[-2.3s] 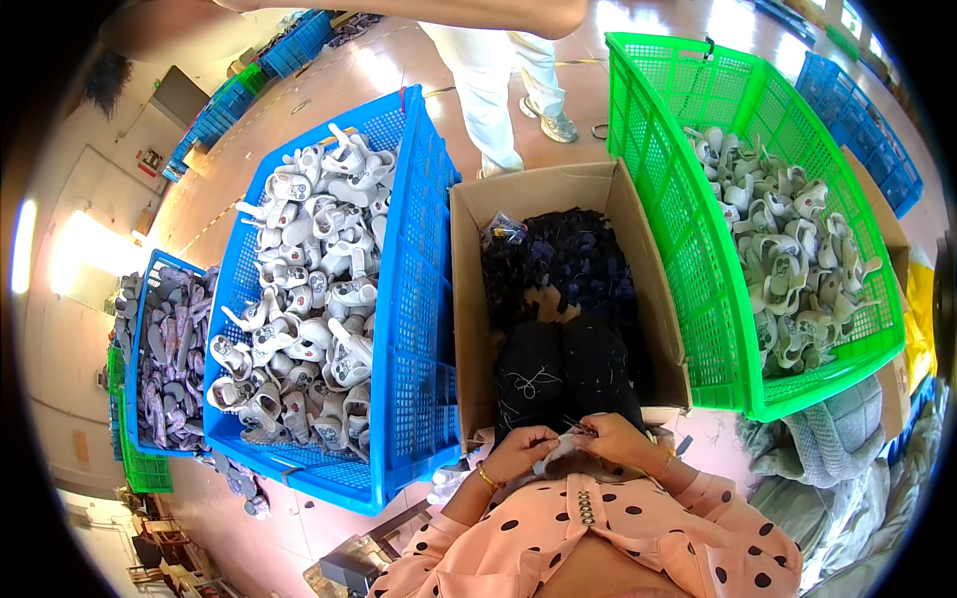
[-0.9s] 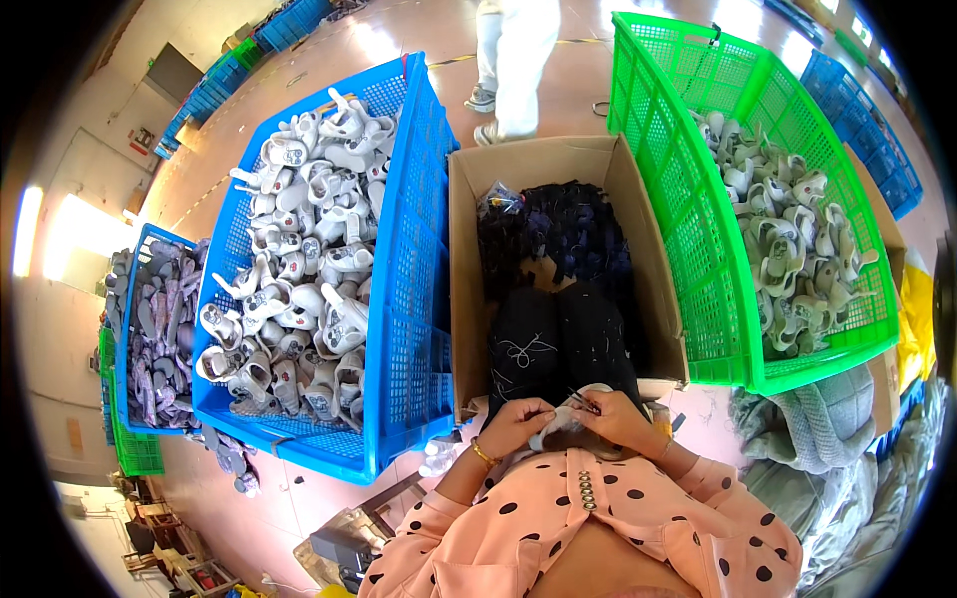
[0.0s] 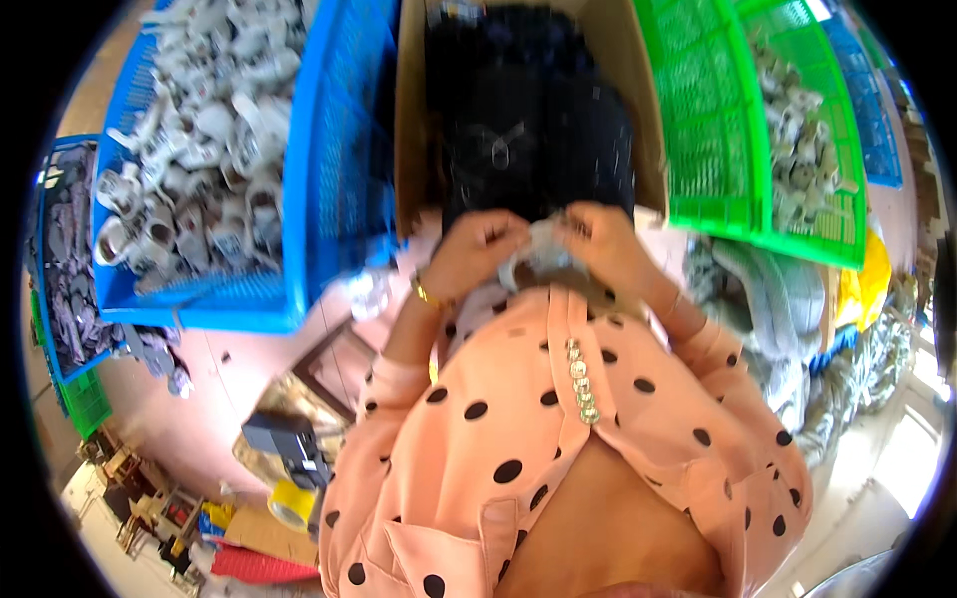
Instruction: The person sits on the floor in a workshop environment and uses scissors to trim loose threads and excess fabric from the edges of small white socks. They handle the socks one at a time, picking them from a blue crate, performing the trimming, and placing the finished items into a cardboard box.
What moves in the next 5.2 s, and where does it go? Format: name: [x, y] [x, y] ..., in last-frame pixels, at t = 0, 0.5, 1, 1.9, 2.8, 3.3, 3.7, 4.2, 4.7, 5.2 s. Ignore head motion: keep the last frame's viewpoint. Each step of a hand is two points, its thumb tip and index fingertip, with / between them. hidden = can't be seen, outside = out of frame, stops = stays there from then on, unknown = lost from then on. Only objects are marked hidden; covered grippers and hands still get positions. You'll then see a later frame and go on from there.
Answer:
small white shoe with tractor print and strap: [541, 254] [548, 279] [544, 266] [547, 262] [545, 256] [544, 261] [545, 261] [539, 248] [532, 232] [524, 233]
small thread-snipping scissors: [571, 223] [582, 232] [574, 240] [566, 236] [561, 202] [570, 215] [563, 217] [552, 206] [550, 193] [551, 196]
left hand: [527, 240]/[531, 240] [536, 260]/[541, 258] [526, 248]/[532, 244] [527, 247]/[530, 242] [526, 244]/[532, 243] [524, 242]/[530, 239] [527, 219]/[531, 217] [519, 239]/[517, 233] [508, 213]/[505, 199] [507, 239]/[505, 220]
right hand: [559, 236]/[568, 231] [562, 255]/[560, 254] [569, 260]/[600, 241] [565, 251]/[594, 234] [557, 216]/[563, 195] [560, 223]/[571, 212] [551, 233]/[564, 234] [541, 223]/[552, 219] [535, 210]/[549, 209] [532, 211]/[541, 218]

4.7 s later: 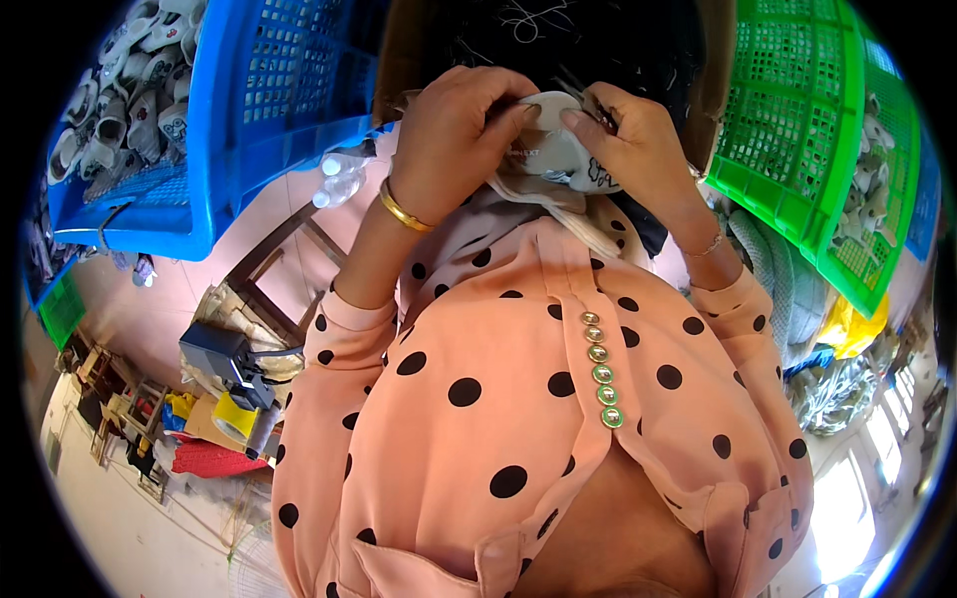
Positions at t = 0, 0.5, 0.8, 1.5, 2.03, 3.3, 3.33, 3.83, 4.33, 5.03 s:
small thread-snipping scissors: [591, 103] [590, 107] [604, 120] [569, 130] [563, 127] [559, 134] [559, 133] [549, 132] [551, 129] [566, 126]
left hand: [526, 114]/[527, 94] [516, 146]/[519, 122] [527, 137]/[533, 115] [532, 137]/[530, 133] [532, 133]/[531, 126] [519, 147]/[516, 133] [519, 146]/[516, 134] [517, 147]/[517, 135] [513, 156]/[515, 143] [521, 138]/[527, 121]
right hand: [565, 119]/[583, 122] [559, 119]/[568, 130] [582, 133]/[615, 128] [584, 145]/[609, 135] [595, 158]/[599, 144] [583, 156]/[604, 135] [587, 158]/[602, 137] [596, 171]/[596, 152] [585, 170]/[593, 142] [591, 168]/[596, 144]

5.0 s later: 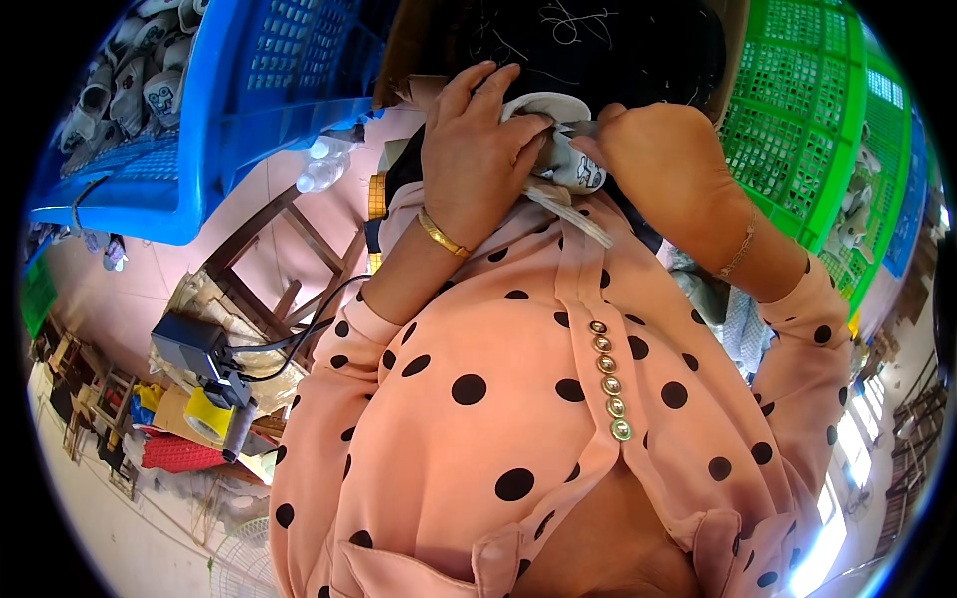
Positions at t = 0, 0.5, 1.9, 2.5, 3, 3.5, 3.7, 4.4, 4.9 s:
small white shoe with tractor print and strap: [559, 145] [565, 141] [563, 144] [561, 145] [557, 142] [560, 115] [572, 109] [583, 168] [578, 177]
small thread-snipping scissors: [582, 129] [586, 125] [570, 126] [589, 110] [596, 110] [640, 106] [663, 119] [649, 133] [653, 131]
left hand: [534, 136]/[543, 119] [547, 125]/[548, 117] [541, 129]/[543, 121] [540, 131]/[541, 115] [519, 117]/[524, 107] [531, 141]/[473, 86] [558, 143]/[539, 104] [584, 125]/[570, 109] [627, 132]/[629, 123]
right hand: [603, 172]/[610, 149] [611, 185]/[625, 153] [604, 163]/[607, 140] [563, 124]/[582, 121] [565, 113]/[578, 131] [606, 106]/[625, 113] [620, 120]/[641, 122] [647, 160]/[659, 137] [650, 151]/[652, 153]

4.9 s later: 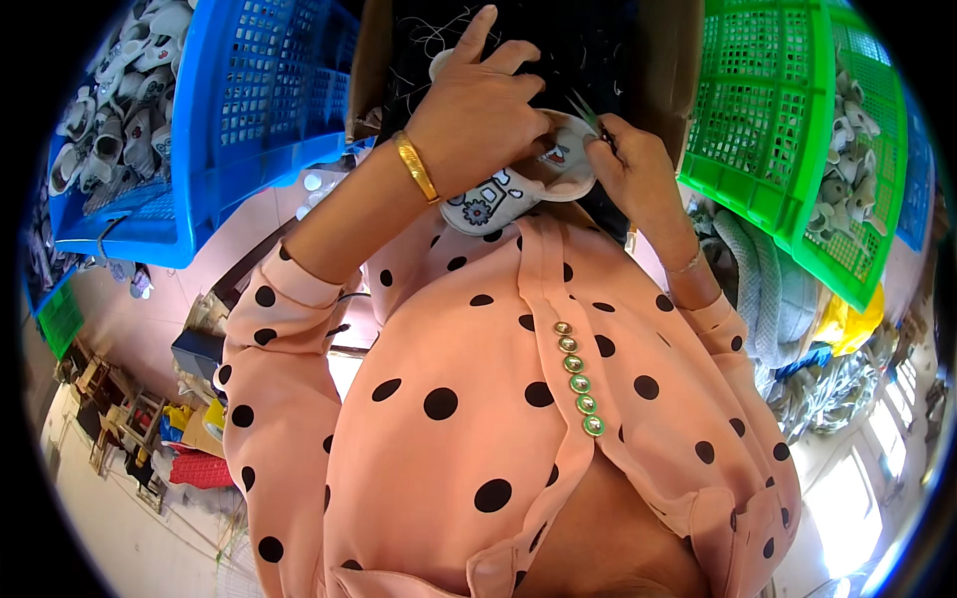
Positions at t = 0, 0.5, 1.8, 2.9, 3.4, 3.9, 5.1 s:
small white shoe with tractor print and strap: [517, 179] [519, 183] [539, 185] [538, 165] [588, 102] [647, 19] [529, 10]
small thread-snipping scissors: [594, 121] [598, 125] [602, 132] [607, 125] [653, 77] [703, 13] [649, 67]
left hand: [550, 126]/[554, 117] [545, 137]/[543, 136] [555, 137]/[555, 129] [542, 131]/[541, 121] outside outside [537, 78]/[539, 43]
right hand: [592, 141]/[599, 144] [585, 139]/[604, 129] [645, 156]/[642, 151] [583, 146]/[615, 122] [642, 96]/[650, 71] [692, 34]/outside [596, 68]/[606, 30]

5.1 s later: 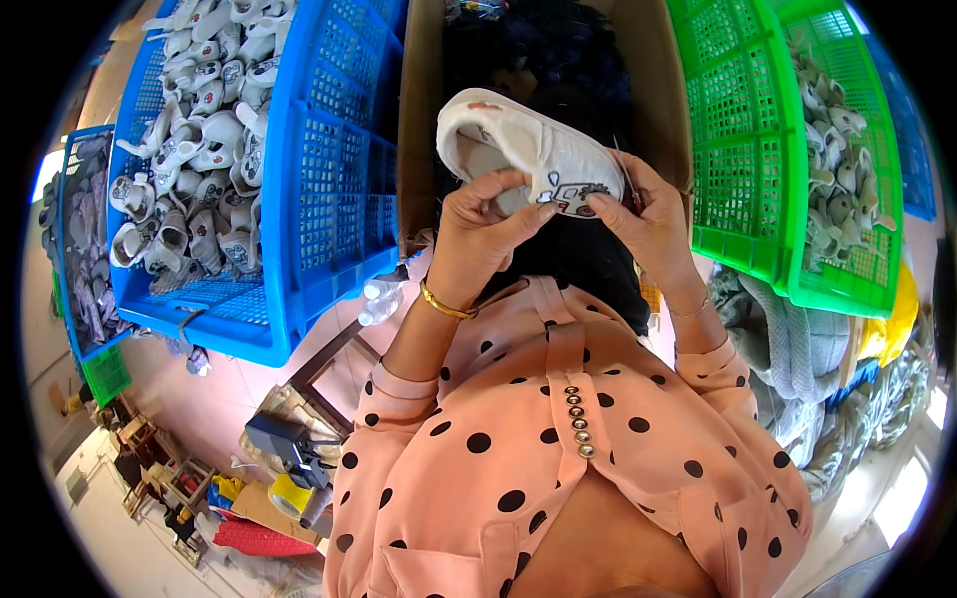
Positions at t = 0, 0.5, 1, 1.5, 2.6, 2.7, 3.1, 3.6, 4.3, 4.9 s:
small white shoe with tractor print and strap: [529, 154] [531, 142] [541, 144] [542, 153] [568, 162] [556, 162] [570, 165] [574, 139] [627, 63] [608, 109]
small thread-snipping scissors: [630, 182] [632, 194] [623, 202] [645, 180] [643, 158] [639, 153] [652, 111] [650, 105] [669, 111] [677, 63]
left hand: [545, 214]/[542, 182] [506, 191]/[481, 178] [538, 171]/[534, 161] [522, 202]/[511, 153] [511, 176]/[532, 164] [510, 184]/[528, 162] [552, 256]/[536, 150] [578, 171]/[579, 139] [554, 33]/[583, 28] [552, 90]/[586, 97]
right hand: [588, 197]/[592, 154] [593, 194]/[601, 136] [603, 203]/[598, 141] [598, 179]/[607, 138] [586, 190]/[600, 97] [584, 182]/[596, 102] [610, 140]/[606, 116] [621, 115]/[612, 96] [617, 145]/[641, 68] [657, 77]/[639, 75]

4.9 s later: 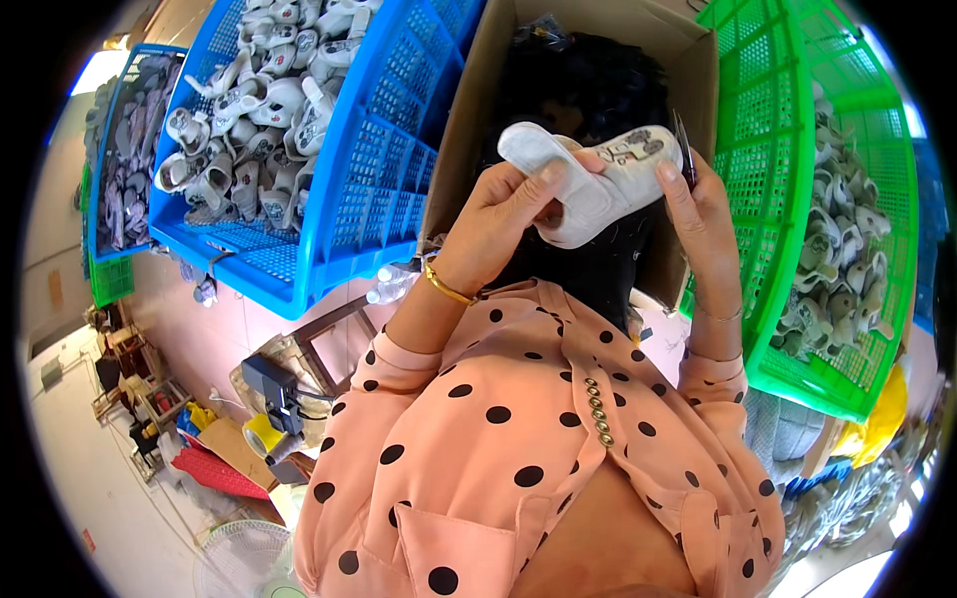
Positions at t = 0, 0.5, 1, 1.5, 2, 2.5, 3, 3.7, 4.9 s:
small white shoe with tractor print and strap: [606, 182] [594, 201] hidden hidden hidden hidden hidden hidden hidden
small thread-snipping scissors: [683, 149] [671, 162] [717, 163] [673, 167] [592, 147] [487, 121] [371, 109] [476, 162] [574, 275]
small white shoe with red patch and strap: [311, 123] [311, 123] [311, 123] [331, 102] [244, 127] [229, 163] [246, 151] [316, 205] [531, 317]
left hand: [556, 162]/[589, 170] [420, 180]/[435, 171] [352, 151]/[346, 161] [324, 106]/[334, 108] [215, 128]/[242, 110] [263, 159]/[303, 144] [291, 177]/[278, 149] [325, 161]/[326, 136] unknown
right hand: [655, 163]/[651, 151] [658, 176]/[649, 151] [716, 160]/[686, 156] [648, 170]/[630, 172] [546, 153]/[540, 160] [320, 177]/[316, 128] [335, 144]/[355, 157] [416, 185]/[405, 197] [556, 287]/[549, 298]

